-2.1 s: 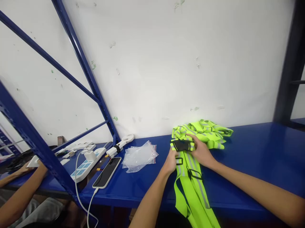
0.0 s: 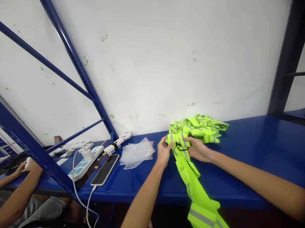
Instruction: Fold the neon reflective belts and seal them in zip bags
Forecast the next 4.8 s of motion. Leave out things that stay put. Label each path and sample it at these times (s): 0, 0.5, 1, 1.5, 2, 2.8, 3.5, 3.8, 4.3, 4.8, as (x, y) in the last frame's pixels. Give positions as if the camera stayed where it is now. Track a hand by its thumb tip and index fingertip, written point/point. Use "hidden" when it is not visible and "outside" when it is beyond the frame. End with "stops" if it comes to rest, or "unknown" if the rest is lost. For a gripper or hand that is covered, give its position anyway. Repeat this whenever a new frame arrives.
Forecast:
neon reflective belt: (188, 174) (187, 176) (184, 168) (185, 168) (182, 166) (187, 158) (180, 145) (182, 145) stops
left hand: (175, 143)/(170, 135) (174, 145)/(172, 141) (171, 138)/(175, 134) (179, 147)/(181, 141) (176, 141)/(177, 139) (173, 144)/(167, 131) (186, 150)/(186, 146) (185, 152)/(184, 149) (184, 145)/(182, 149) (180, 143)/(179, 151)
right hand: (183, 138)/(174, 140) (184, 142)/(177, 137) (186, 143)/(180, 131) (182, 141)/(179, 131) (184, 141)/(179, 131) (181, 146)/(178, 142) (180, 143)/(181, 133) (183, 139)/(186, 127) (182, 137)/(189, 127) (181, 144)/(185, 130)

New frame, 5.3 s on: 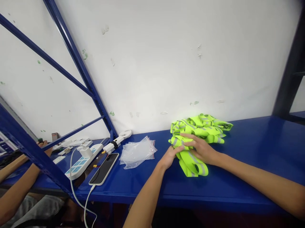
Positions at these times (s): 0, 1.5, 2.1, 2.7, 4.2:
neon reflective belt: (187, 155) (189, 147) (183, 145) (184, 146) (179, 146)
left hand: (183, 147)/(187, 143) (193, 167)/(181, 135) (192, 156)/(177, 139) (185, 145)/(176, 144) (165, 152)/(159, 136)
right hand: (190, 147)/(184, 146) (187, 140)/(184, 135) (184, 144)/(180, 133) (185, 147)/(180, 134) (178, 140)/(180, 141)

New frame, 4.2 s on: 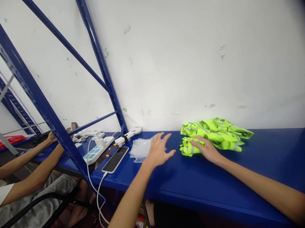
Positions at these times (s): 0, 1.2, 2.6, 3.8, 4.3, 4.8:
neon reflective belt: (191, 147) (201, 139) (197, 148) (198, 150) (179, 151) (187, 162)
clear zip bag: hidden (182, 147) (173, 149) (174, 149) (179, 152) (191, 161)
left hand: (176, 151)/(171, 134) (198, 158)/(189, 133) (203, 162)/(195, 138) (204, 159)/(200, 138) (217, 167)/(215, 144) (211, 132)/(212, 135)
right hand: (190, 141)/(191, 142) (207, 134)/(203, 132) (196, 146)/(192, 133) (195, 148)/(194, 143) (200, 154)/(194, 152) unknown

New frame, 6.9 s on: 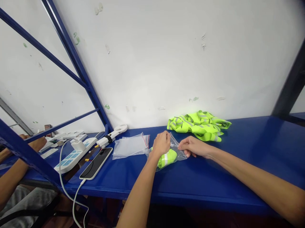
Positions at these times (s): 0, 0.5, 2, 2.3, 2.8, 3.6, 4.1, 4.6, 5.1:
neon reflective belt: (167, 158) (167, 158) (166, 156) (167, 155) (155, 146) (141, 127) stops
clear zip bag: (169, 155) (170, 155) (168, 152) (168, 151) (158, 141) (144, 127) stops
neon reflective belt: hidden hidden hidden hidden hidden (202, 132) (190, 149) (175, 151) (186, 155)
left hand: (169, 134)/(170, 139) (171, 135)/(172, 139) (167, 133)/(168, 136) (165, 132)/(167, 136) (149, 120)/(152, 123) (145, 134)/(144, 132) (181, 149)/(185, 135) (164, 131)/(165, 128) (173, 138)/(165, 128)
right hand: (178, 148)/(179, 151) (175, 144)/(175, 148) (177, 146)/(179, 150) (181, 150)/(186, 156) (171, 133)/(169, 137) (187, 125)/(187, 118) (197, 155)/(187, 138) (182, 142)/(175, 127) (187, 130)/(182, 131)

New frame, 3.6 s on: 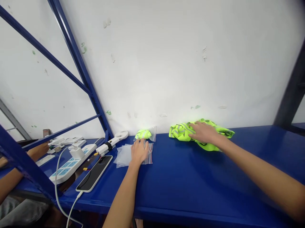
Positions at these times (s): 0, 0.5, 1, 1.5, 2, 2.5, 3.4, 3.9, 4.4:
neon reflective belt: (206, 141) (195, 159) (178, 161) (191, 166) (171, 168) (189, 175) (184, 178) (183, 176) (186, 174)
left hand: (147, 141)/(146, 139) (185, 159)/(189, 144) (167, 139)/(168, 136) (177, 147)/(168, 135) (171, 147)/(171, 137) (178, 152)/(173, 154) (171, 147)/(169, 140) (168, 143)/(167, 142) (168, 143)/(172, 138)
right hand: (190, 134)/(190, 126) (203, 166)/(191, 147) (186, 151)/(179, 135) (191, 139)/(186, 139) (187, 152)/(185, 130) (191, 137)/(189, 135) (178, 146)/(176, 141) (181, 139)/(173, 140) (182, 145)/(181, 136)

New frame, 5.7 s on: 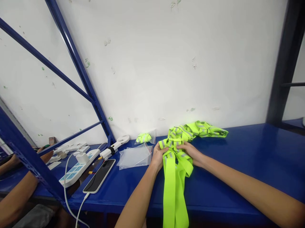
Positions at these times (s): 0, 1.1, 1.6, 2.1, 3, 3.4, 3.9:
neon reflective belt: (175, 168) (171, 162) (165, 160) (169, 153) (171, 157) (171, 153) (173, 147)
left hand: (170, 148)/(166, 142) (164, 140)/(177, 145) (166, 142)/(167, 142) (170, 146)/(167, 143) (168, 143)/(175, 146) (170, 145)/(172, 142) (170, 145)/(174, 142)
right hand: (176, 147)/(174, 139) (180, 151)/(172, 142) (174, 153)/(170, 136) (175, 154)/(173, 144) (187, 152)/(170, 144) (177, 151)/(174, 136) (182, 150)/(175, 137)

